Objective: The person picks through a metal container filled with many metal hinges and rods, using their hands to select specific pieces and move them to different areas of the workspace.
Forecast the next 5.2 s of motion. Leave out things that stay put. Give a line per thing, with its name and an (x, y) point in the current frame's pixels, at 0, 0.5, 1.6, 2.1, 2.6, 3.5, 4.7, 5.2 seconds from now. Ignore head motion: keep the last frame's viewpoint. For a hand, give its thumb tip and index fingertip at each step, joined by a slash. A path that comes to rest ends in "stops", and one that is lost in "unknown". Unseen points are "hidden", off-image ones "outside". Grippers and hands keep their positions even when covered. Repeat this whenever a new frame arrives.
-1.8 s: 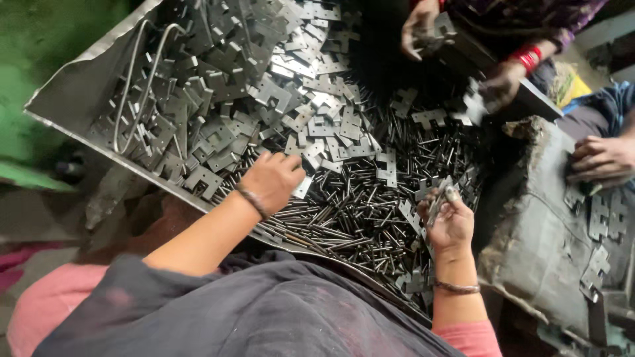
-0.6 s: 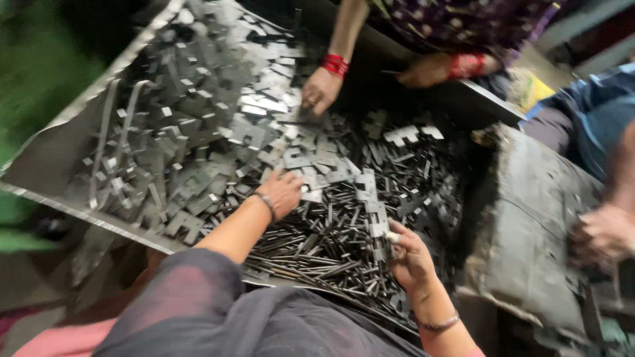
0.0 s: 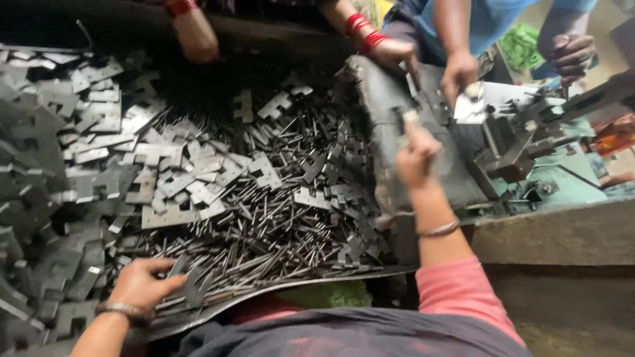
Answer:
notched steel hinge pair: (405, 127) (419, 82) (419, 82) (419, 82) (419, 82) hidden hidden hidden
notched steel hinge leaf: (196, 278) (108, 252) (123, 245) (230, 208) (447, 140) (444, 142) hidden hidden
notched steel hinge leaf: (265, 171) (269, 172) (319, 158) (233, 207) (446, 140) (444, 142) hidden hidden
dark steel hinge leaf: hidden hidden hidden hidden (211, 189) (171, 268) (156, 272) (153, 273)
left hand: (187, 276)/(179, 263) (65, 260)/(86, 228) (92, 233)/(107, 230) (231, 205)/(230, 200) (213, 220)/(218, 205) (162, 274)/(159, 263) (145, 267)/(139, 260) (144, 267)/(138, 261)
right hand: (406, 139)/(408, 117) (287, 182)/(266, 166) (310, 171)/(302, 125) (237, 231)/(226, 199) (442, 147)/(446, 117) (364, 191)/(363, 172) (360, 220)/(378, 185) (358, 221)/(369, 183)

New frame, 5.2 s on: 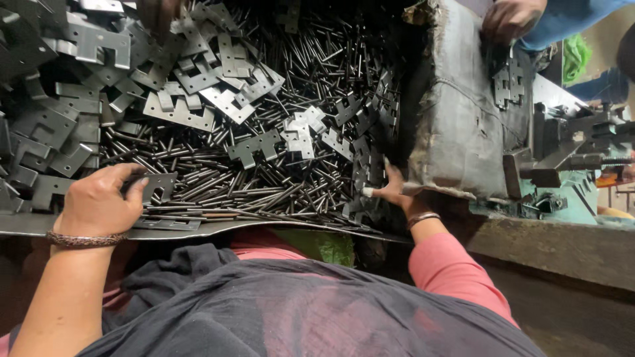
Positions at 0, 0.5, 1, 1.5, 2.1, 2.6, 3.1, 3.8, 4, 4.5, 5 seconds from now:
dark steel hinge leaf: (152, 186) (150, 187) (150, 189) (149, 188) (154, 189) (169, 184) (55, 167) hidden hidden hidden hidden
notched steel hinge leaf: hidden hidden hidden hidden (365, 209) (370, 154) (319, 115) (302, 153) (301, 147) (256, 149) (348, 115)
left hand: (143, 177)/(137, 168) (139, 177)/(136, 165) (140, 180)/(136, 165) (136, 178)/(132, 169) (145, 181)/(140, 167) (155, 179)/(154, 169) (81, 186)/(57, 128) (204, 164)/(206, 161) (201, 143)/(208, 131) (199, 165)/(214, 150) (222, 140)/(203, 125)
right hand: (363, 191)/(384, 157) (355, 218)/(370, 167) (363, 206)/(374, 175) (369, 213)/(381, 181) (374, 219)/(376, 199) (364, 167)/(357, 145) (326, 120)/(313, 103) (301, 163)/(300, 149) (312, 154)/(310, 135) (276, 176)/(264, 172) (359, 149)/(352, 122)

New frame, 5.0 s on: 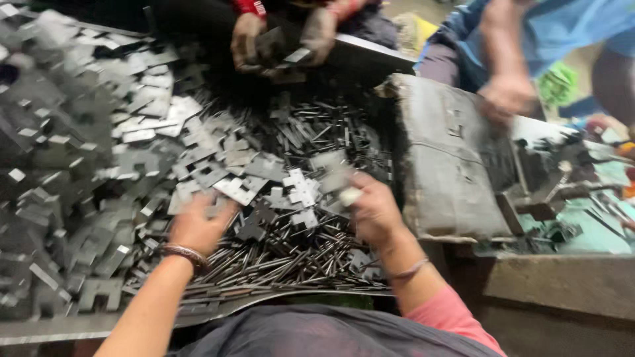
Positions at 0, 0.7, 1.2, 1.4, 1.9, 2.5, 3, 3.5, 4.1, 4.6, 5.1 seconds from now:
notched steel hinge leaf: (332, 171) (282, 183) (298, 169) (244, 219) (250, 253) (220, 249) (436, 144) (444, 166) stops
notched steel hinge leaf: hidden (142, 206) (73, 245) (178, 209) (173, 242) (214, 247) (436, 144) (444, 166) stops
notched steel hinge leaf: hidden hidden hidden hidden hidden hidden hidden (217, 234) (237, 198) (235, 210) (247, 217)
left hand: (232, 209)/(216, 199) (200, 203)/(164, 207) (74, 236)/(80, 219) (199, 209)/(203, 190) (189, 241)/(185, 236) (200, 222)/(237, 222) (205, 212)/(208, 204) (221, 227)/(221, 226) (246, 210)/(227, 203) (225, 219)/(223, 221) (239, 228)/(231, 223)
right hand: (348, 196)/(339, 174) (280, 186)/(292, 156) (311, 161)/(309, 150) (269, 224)/(252, 215) (275, 257)/(254, 253) (233, 257)/(219, 233) (439, 163)/(448, 139) (361, 173)/(361, 154) (297, 201)/(288, 185) (321, 217)/(300, 200) (307, 242)/(295, 230)

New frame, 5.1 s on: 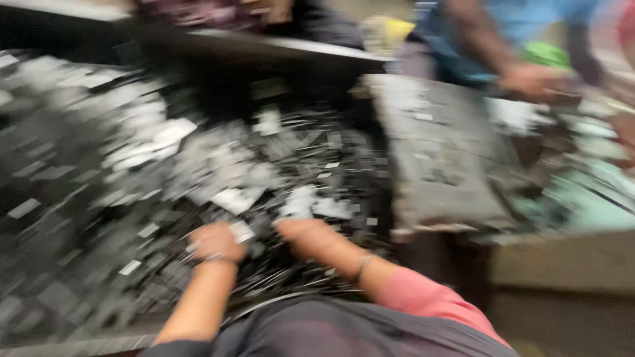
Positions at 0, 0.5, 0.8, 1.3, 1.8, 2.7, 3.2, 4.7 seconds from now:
notched steel hinge leaf: (239, 232) (125, 262) (227, 253) (296, 218) (446, 160) (441, 153) (441, 153) hidden
notched steel hinge leaf: (293, 213) (285, 194) (235, 253) (296, 218) (446, 160) (441, 153) (441, 153) hidden
notched steel hinge leaf: hidden hidden hidden hidden hidden (178, 262) (90, 278) (211, 267)
notched steel hinge leaf: hidden hidden hidden hidden hidden (321, 196) (321, 184) (221, 268)
left hand: (233, 244)/(226, 240) (129, 237)/(134, 234) (198, 232)/(225, 226) (132, 256)/(123, 250) (143, 259)/(120, 227) (197, 260)/(184, 251) (121, 261)/(102, 250) (198, 247)/(229, 233)
right hand: (300, 248)/(287, 238) (299, 201)/(292, 189) (244, 260)/(232, 238) (298, 218)/(285, 200) (465, 171)/(478, 150) (329, 203)/(322, 192) (320, 168)/(315, 175) (250, 268)/(227, 253)

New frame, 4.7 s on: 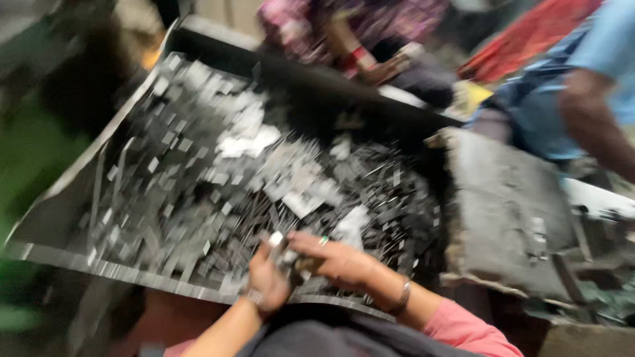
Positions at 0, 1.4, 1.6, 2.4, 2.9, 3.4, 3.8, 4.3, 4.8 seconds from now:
notched steel hinge leaf: (282, 253) (502, 214) (519, 221) (519, 221) (519, 221) hidden hidden hidden hidden
notched steel hinge leaf: (290, 256) (502, 214) (519, 221) (519, 221) (519, 221) hidden hidden hidden hidden
shiny steel hinge leaf: hidden hidden hidden (280, 219) (221, 232) (270, 256) (328, 236) (487, 210) (489, 214)
notched steel hinge leaf: hidden hidden (360, 221) (354, 220) (354, 215) (278, 258) (332, 234) (486, 211) (489, 214)
left hand: (268, 235)/(295, 232) (269, 292)/(254, 285) (276, 266)/(260, 261) (269, 231)/(269, 225) (210, 218)/(223, 215) (261, 237)/(289, 237) (257, 242)/(227, 237) (215, 253)/(200, 242) (261, 261)/(254, 253)
right hand: (307, 268)/(292, 248) (496, 217)/(507, 195) (379, 230)/(382, 208) (368, 237)/(361, 225) (359, 210)/(354, 197) (291, 268)/(274, 240) (352, 236)/(338, 219) (488, 215)/(489, 201) (350, 238)/(327, 217)

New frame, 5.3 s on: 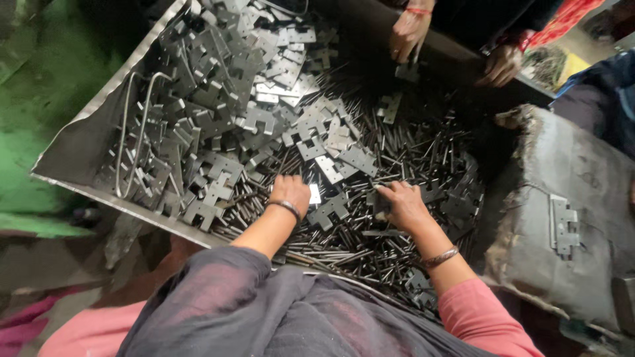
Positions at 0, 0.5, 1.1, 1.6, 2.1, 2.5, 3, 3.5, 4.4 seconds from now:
notched steel hinge leaf: (311, 194) (303, 192) (270, 176) (391, 191) (574, 220) (567, 229) stops
notched steel hinge leaf: (380, 201) (408, 203) (381, 189) (391, 191) (574, 220) (567, 229) stops
notched steel hinge leaf: hidden hidden hidden hidden hidden (298, 189) (307, 172) (276, 182) (623, 257)
notched steel hinge leaf: hidden hidden hidden hidden hidden hidden (387, 176) (410, 177) (623, 257)
left hand: (302, 191)/(300, 190) (303, 206)/(291, 198) (279, 159)/(284, 153) (327, 181)/(324, 161) (302, 178)/(300, 170) (305, 194)/(309, 180) (313, 176)/(302, 170) (282, 163)/(286, 165) (262, 174)/(256, 151)
right hand: (385, 215)/(378, 189) (431, 189)/(412, 195) (385, 194)/(387, 169) (399, 204)/(398, 180) (564, 232)/(584, 213) (382, 170)/(390, 145) (381, 178)/(383, 169) (415, 170)/(414, 158) (616, 238)/outside

